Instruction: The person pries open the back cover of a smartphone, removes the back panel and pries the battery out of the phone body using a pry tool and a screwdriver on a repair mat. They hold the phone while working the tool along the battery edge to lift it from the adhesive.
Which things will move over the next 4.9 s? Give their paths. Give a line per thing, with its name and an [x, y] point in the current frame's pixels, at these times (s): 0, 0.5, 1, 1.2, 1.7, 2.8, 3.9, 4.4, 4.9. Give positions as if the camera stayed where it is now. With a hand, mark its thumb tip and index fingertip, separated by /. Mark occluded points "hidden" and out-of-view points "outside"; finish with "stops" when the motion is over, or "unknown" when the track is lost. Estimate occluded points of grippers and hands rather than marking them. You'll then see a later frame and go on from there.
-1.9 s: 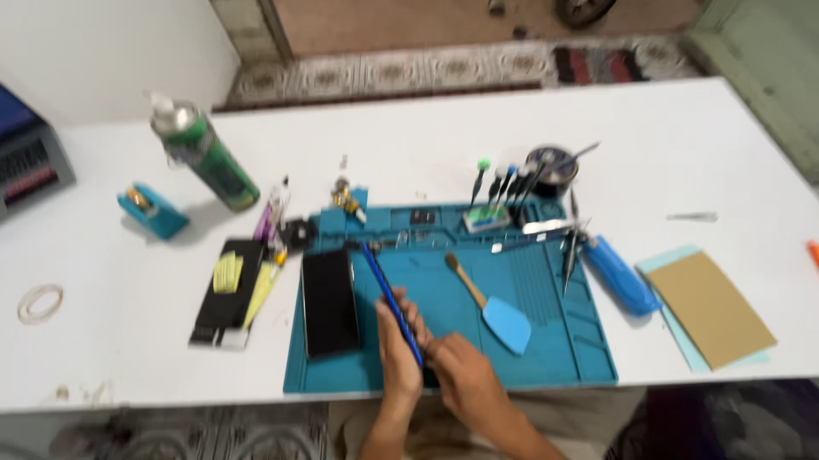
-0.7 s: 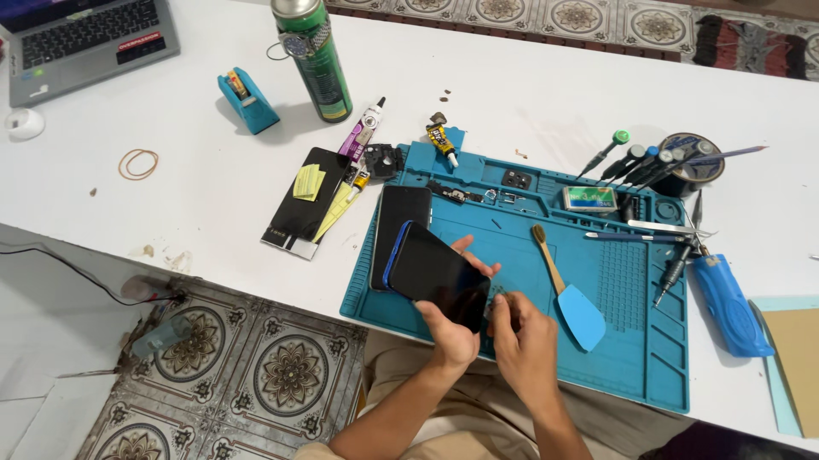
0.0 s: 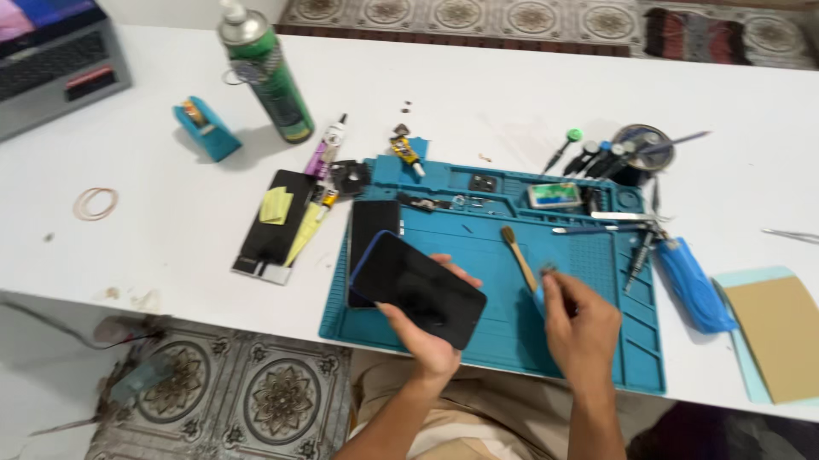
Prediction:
blue phone back cover: [411, 295] [442, 285] [441, 296] [443, 297] [470, 297] [483, 302] [355, 272] [342, 270] [350, 258]
smartphone body with battery: [420, 289] [450, 279] [458, 282] [467, 279] [495, 276] [527, 266] [546, 275] [546, 274] [534, 276]
clear plastic pry piece: [548, 272] [620, 242] stops
left hand: [375, 306]/[439, 259] [407, 291]/[470, 260] [409, 293]/[457, 258] [419, 292]/[449, 266] [476, 282]/[468, 254] [485, 303]/[503, 278] [395, 281]/[340, 246] [388, 287]/[306, 253] [359, 261]/[292, 240]
right hand: [549, 281]/[553, 272] [463, 343]/[490, 270] [506, 315]/[497, 283] [519, 310]/[501, 281] [511, 308]/[503, 294] [536, 294]/[531, 297] [571, 300]/[558, 307] [573, 296]/[560, 308] [561, 295]/[556, 314]

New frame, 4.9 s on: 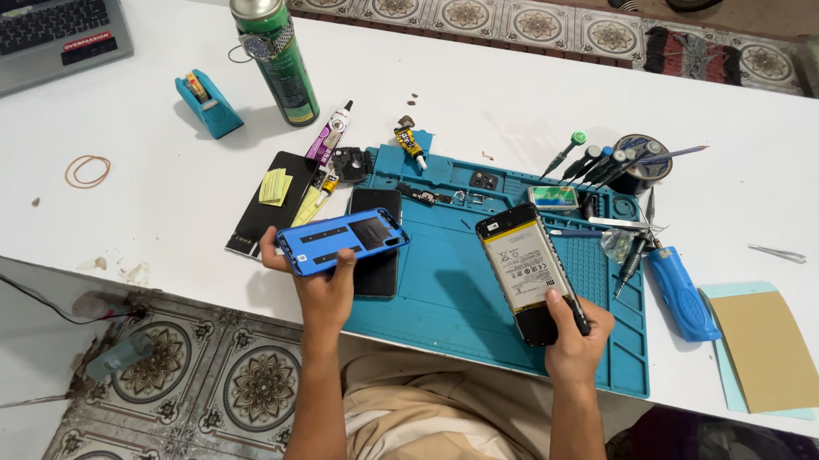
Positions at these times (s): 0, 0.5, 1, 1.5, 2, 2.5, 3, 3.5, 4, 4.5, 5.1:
blue phone back cover: [342, 241] [333, 245] [324, 237] [337, 242] [349, 224] [382, 236] [388, 248] [364, 255] stops
smartphone body with battery: [529, 273] [525, 275] [534, 275] [530, 276] [524, 276] [519, 278] [515, 284] [510, 355] [468, 253] [469, 261] [457, 272]
left hand: [350, 244]/[282, 218] [333, 243]/[270, 226] [325, 246]/[259, 225] [313, 250]/[275, 243] [377, 271]/[320, 248] [404, 274]/[384, 252] [402, 288]/[357, 250] [480, 344]/[473, 336] [444, 255]/[443, 244] [444, 260]/[443, 236] [490, 315]/[447, 256]
right hand: [554, 295]/[548, 314] [551, 298]/[547, 319] [563, 297]/[553, 310] [559, 298]/[552, 318] [552, 296]/[543, 308] [543, 296]/[536, 314] [534, 302]/[536, 325] [540, 304]/[534, 313] [495, 308]/[500, 292] [512, 308]/[522, 284] [584, 275]/[587, 253]

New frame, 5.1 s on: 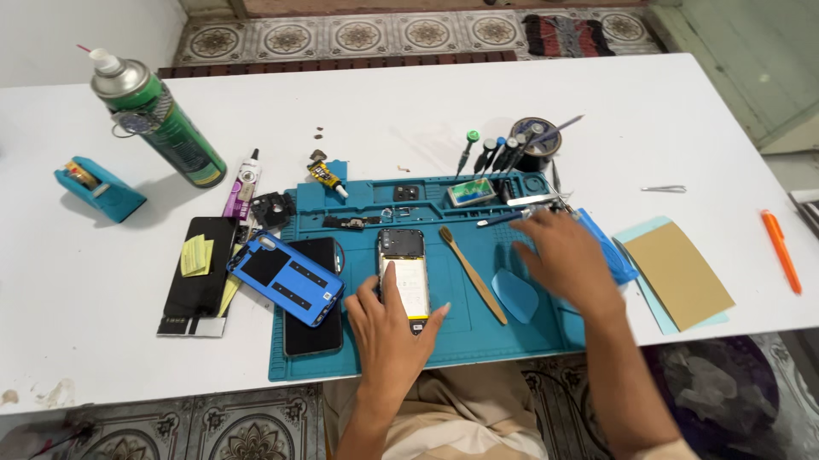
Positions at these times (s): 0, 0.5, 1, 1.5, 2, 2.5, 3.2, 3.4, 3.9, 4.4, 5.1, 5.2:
smartphone body with battery: [403, 280] [408, 285] [410, 291] [410, 298] [433, 300] [446, 321] [439, 315] [438, 316] [438, 323] stops
black precision screwdriver: [553, 228] [553, 228] [549, 231] [500, 303] [531, 283] [538, 309] [529, 279] [513, 278] [506, 286] [499, 285] [501, 291] [499, 293]
wooden toothbrush: [473, 276] [473, 276] [473, 276] [476, 282] [503, 265] [487, 275] stops
light blue plastic pry card: [514, 295] [514, 295] [514, 295] [527, 308] [535, 316] [524, 306] [525, 330] stops
left hand: [445, 311]/[390, 268] [440, 302]/[391, 264] [431, 318]/[403, 282] [431, 327]/[388, 282] [425, 342]/[424, 308] [479, 348]/[437, 290] [484, 347]/[441, 285] [488, 345]/[446, 291] [487, 346]/[448, 296] [487, 347]/[451, 292] [506, 364]/[476, 296] [505, 364]/[475, 292]
right hand: [517, 249]/[514, 228] [557, 182]/[575, 195] [542, 240]/[549, 235] [482, 305]/[490, 295] [512, 288]/[528, 269] [524, 327]/[537, 299] [522, 284]/[557, 251] [501, 281]/[525, 262] [496, 285]/[515, 268] [487, 283]/[511, 269] [490, 294]/[510, 270] [491, 300]/[509, 273]

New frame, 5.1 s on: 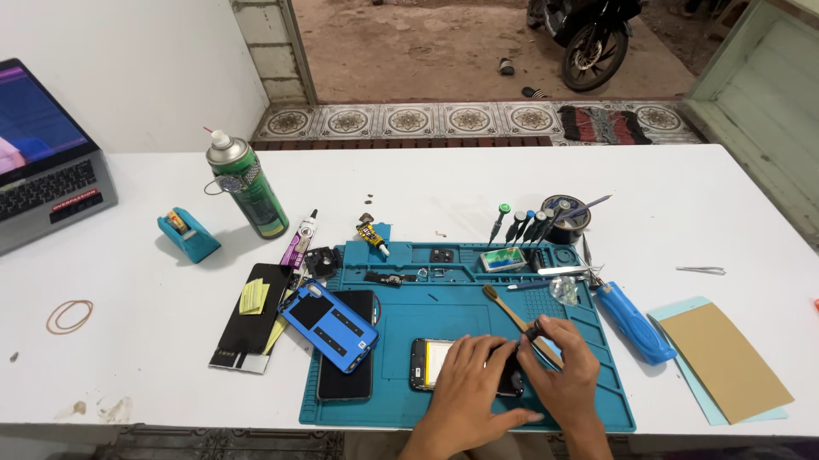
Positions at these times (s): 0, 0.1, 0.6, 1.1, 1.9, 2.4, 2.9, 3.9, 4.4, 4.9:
black precision screwdriver: [531, 333] [529, 334] [528, 342] [530, 345] [527, 347] [529, 347] [528, 347] [549, 339] [550, 339] [569, 337]
left hand: [538, 419]/[506, 343] [536, 418]/[505, 339] [542, 445]/[525, 360] [534, 439]/[503, 342] [535, 436]/[505, 335] [527, 440]/[518, 370] [521, 427]/[517, 379] [528, 412]/[512, 363] [531, 413]/[512, 360] [507, 374]/[490, 334]
right hand: [521, 341]/[542, 315] [522, 347]/[540, 318] [538, 341]/[542, 327] [538, 347]/[553, 334] [535, 350]/[546, 340] [540, 346]/[543, 335] [537, 345]/[542, 332] [539, 349]/[577, 326] [539, 348]/[577, 326] [556, 341]/[601, 327]

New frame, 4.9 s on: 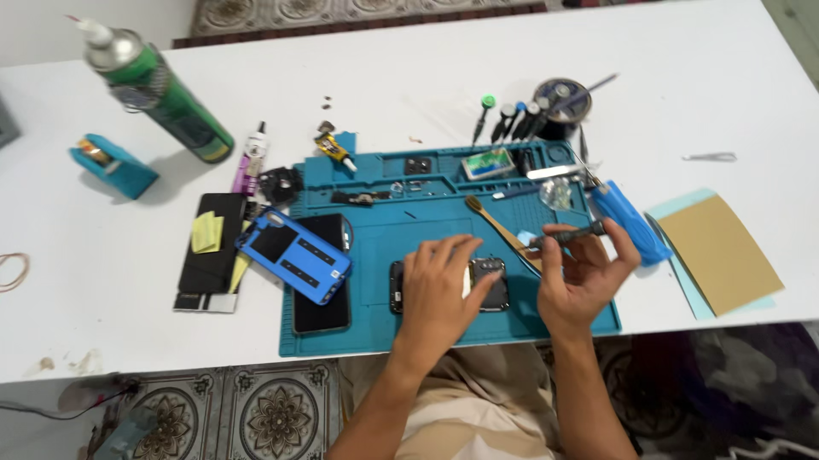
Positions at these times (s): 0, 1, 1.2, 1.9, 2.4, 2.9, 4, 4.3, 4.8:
smartphone body with battery: [449, 286] [445, 285] [443, 287] [437, 293] [435, 294] [430, 297] [435, 295] stops
black precision screwdriver: [564, 236] [522, 247] [510, 248] [481, 256] [471, 255] [478, 251] [487, 255] [488, 254] [513, 251]
left hand: [495, 280]/[477, 240] [493, 291]/[460, 248] [499, 308]/[451, 235] [492, 313]/[457, 251] [486, 314]/[455, 255] [495, 321]/[452, 236] [493, 309]/[457, 254] [491, 310]/[459, 255] [459, 271]/[457, 265]
right hand: [549, 242]/[601, 223] [505, 259]/[544, 235] [495, 260]/[527, 235] [465, 265]/[482, 241] [469, 268]/[472, 240] [469, 263]/[481, 235] [499, 248]/[507, 247] [504, 246]/[510, 245] [545, 244]/[554, 242]

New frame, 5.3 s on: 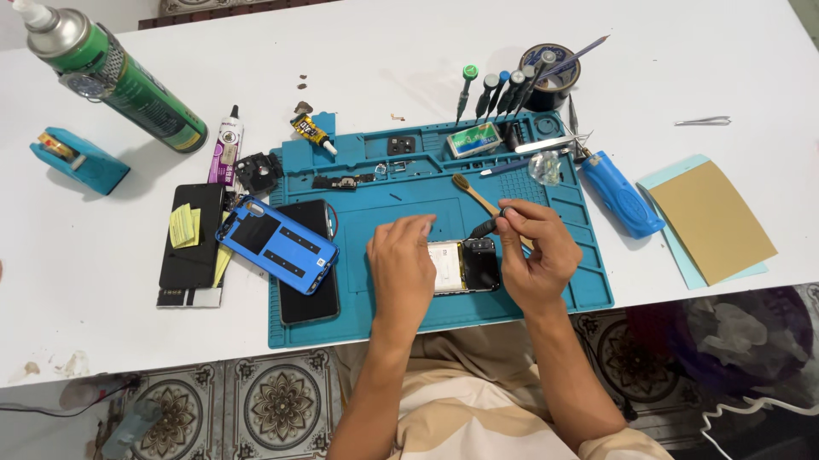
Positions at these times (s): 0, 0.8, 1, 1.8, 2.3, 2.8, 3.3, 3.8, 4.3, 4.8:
smartphone body with battery: [438, 268] [438, 268] [438, 268] [433, 263] [434, 259] [430, 259] stops
black precision screwdriver: [488, 227] [469, 227] [468, 225] [497, 214] [505, 202] [491, 199] [508, 196] [545, 218] [536, 247] [531, 261]
left hand: [425, 229]/[433, 215] [431, 253]/[413, 201] [427, 244]/[421, 217] [471, 275]/[471, 242] [452, 250]/[436, 224] [458, 258]/[453, 241] [455, 249]/[442, 216] [456, 249]/[416, 190] [477, 291]/[433, 219] [486, 303]/[430, 219]
right hand: [501, 215]/[508, 218] [466, 223]/[475, 219] [464, 225]/[474, 221] [517, 202]/[524, 198] [517, 190]/[526, 189] [517, 183]/[524, 187] [541, 178]/[552, 176] [545, 218]/[570, 197] [523, 262]/[562, 220] [514, 277]/[553, 237]

